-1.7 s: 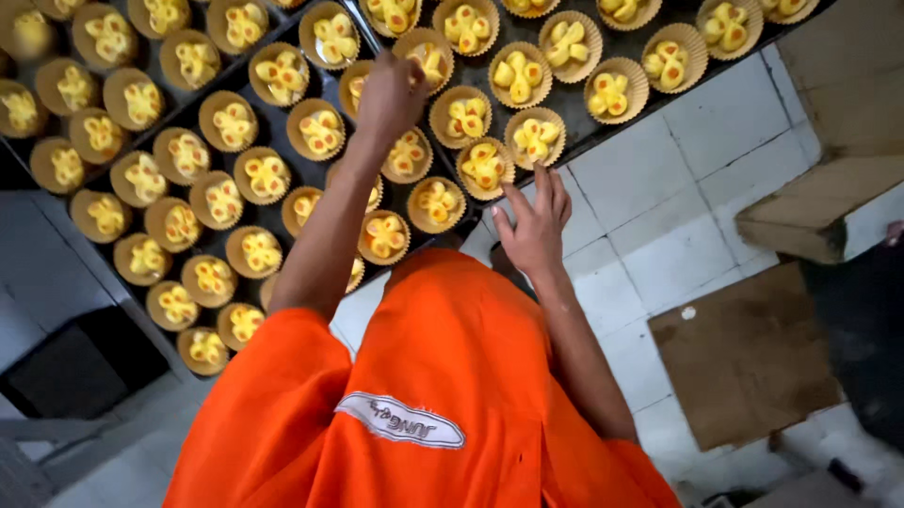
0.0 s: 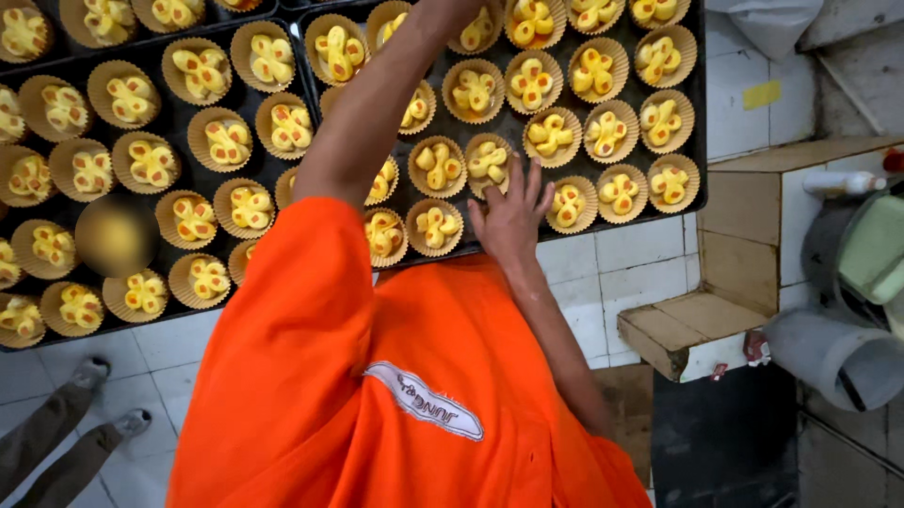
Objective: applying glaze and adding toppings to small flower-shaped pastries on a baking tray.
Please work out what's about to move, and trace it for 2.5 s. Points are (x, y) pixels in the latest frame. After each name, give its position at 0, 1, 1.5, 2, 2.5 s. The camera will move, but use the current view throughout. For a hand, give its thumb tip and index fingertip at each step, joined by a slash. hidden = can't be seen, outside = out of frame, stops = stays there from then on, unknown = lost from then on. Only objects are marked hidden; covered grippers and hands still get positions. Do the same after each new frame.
left hand: (471, 30)/(477, 20) (403, 9)/(405, 8) (383, 78)/(373, 71) (368, 72)/(369, 75) (395, 155)/(390, 155)
right hand: (474, 205)/(488, 197) (448, 197)/(451, 199) (456, 237)/(443, 227) (464, 238)/(451, 235) (441, 198)/(444, 196)

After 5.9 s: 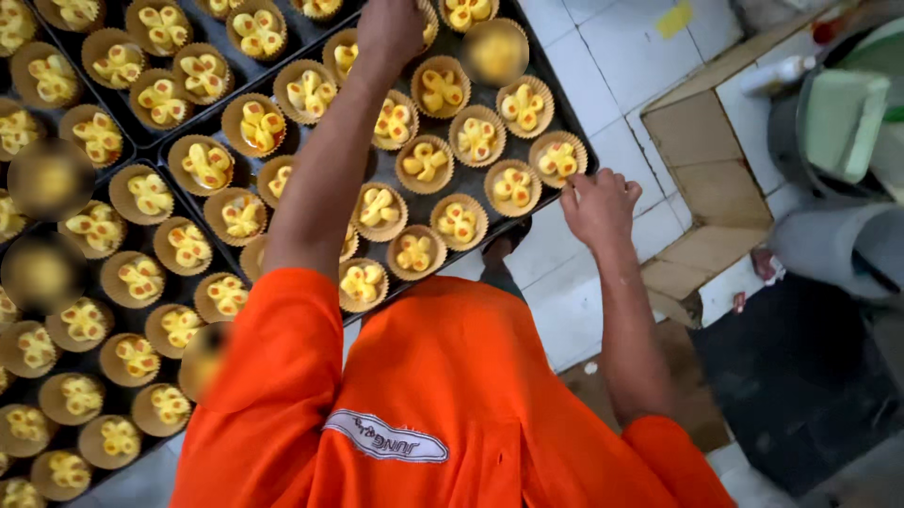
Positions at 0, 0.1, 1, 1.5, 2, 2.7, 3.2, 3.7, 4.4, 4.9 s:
right hand: (566, 191)/(571, 182) (566, 193)/(573, 183) (536, 81)/(517, 63) (507, 13)/(490, 8) outside outside outside outside outside outside

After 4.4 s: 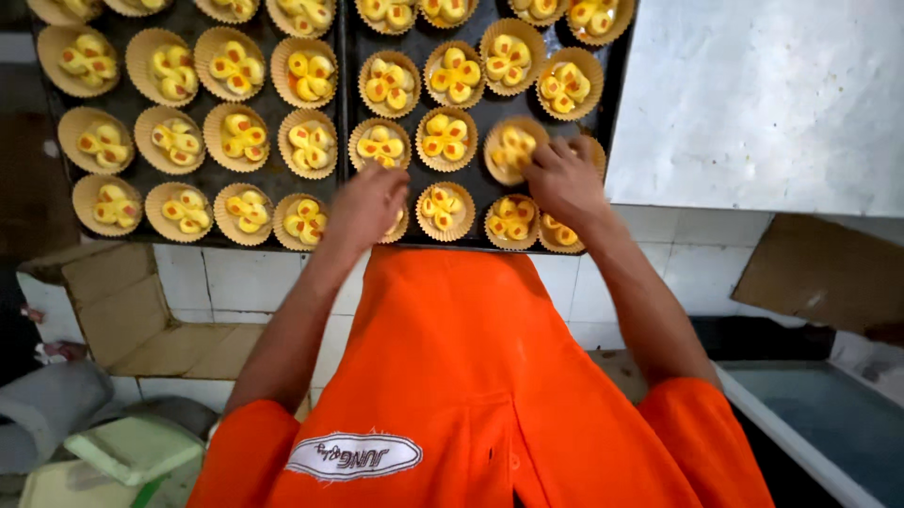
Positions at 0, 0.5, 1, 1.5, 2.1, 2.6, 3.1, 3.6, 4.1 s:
flower pastry in paper cup: (582, 157) (567, 168) stops
flower pastry in paper cup: (510, 56) (510, 56) (510, 56) (510, 56) (523, 64) (519, 72) stops
flower pastry in paper cup: (569, 83) (587, 91) (581, 94) stops
flower pastry in paper cup: (387, 8) (387, 8) (387, 8) (387, 8) (387, 8) (387, 8) outside outside outside
left hand: (408, 196)/(412, 184) (360, 172)/(366, 166) (358, 173)/(364, 170) (358, 170)/(362, 167) (354, 102)/(363, 93) (347, 52)/(355, 29) (347, 7)/(346, 19) outside/(338, 2) outside
right hand: (525, 167)/(532, 172) (606, 115)/(610, 108) (503, 187)/(511, 182) (472, 168)/(483, 171) (495, 111)/(483, 99) outside (548, 18)/(540, 19) (460, 22)/(470, 31) outside

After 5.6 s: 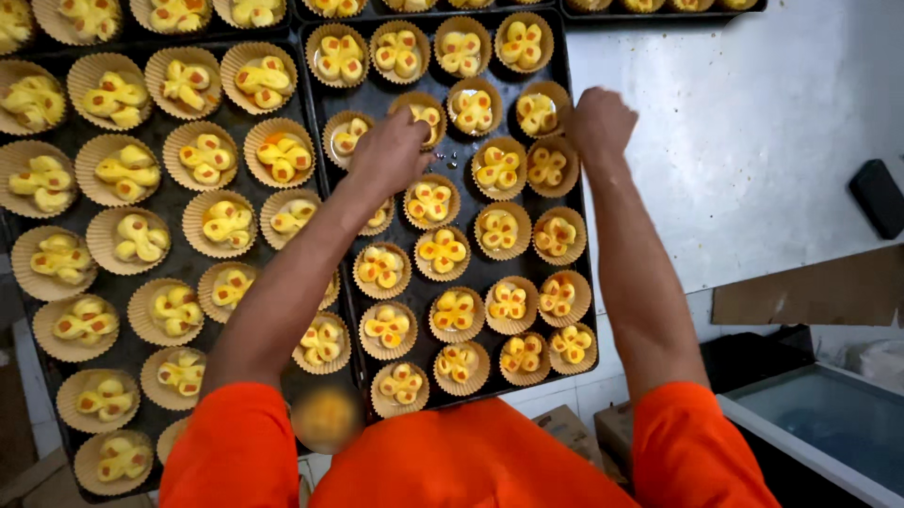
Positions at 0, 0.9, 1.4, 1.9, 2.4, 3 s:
flower pastry in paper cup: (349, 138) (349, 138) (349, 138) (359, 128) (364, 123) hidden
left hand: (436, 166)/(420, 148) (461, 140)/(469, 133) (407, 103)/(393, 111) (335, 115)/(330, 114) (501, 155)/(469, 175) (602, 297)/(570, 279)
right hand: (541, 130)/(578, 128) (479, 26)/(490, 38) (497, 82)/(503, 98) (626, 337)/(630, 329) (579, 404)/(575, 396) (556, 457)/(542, 474)

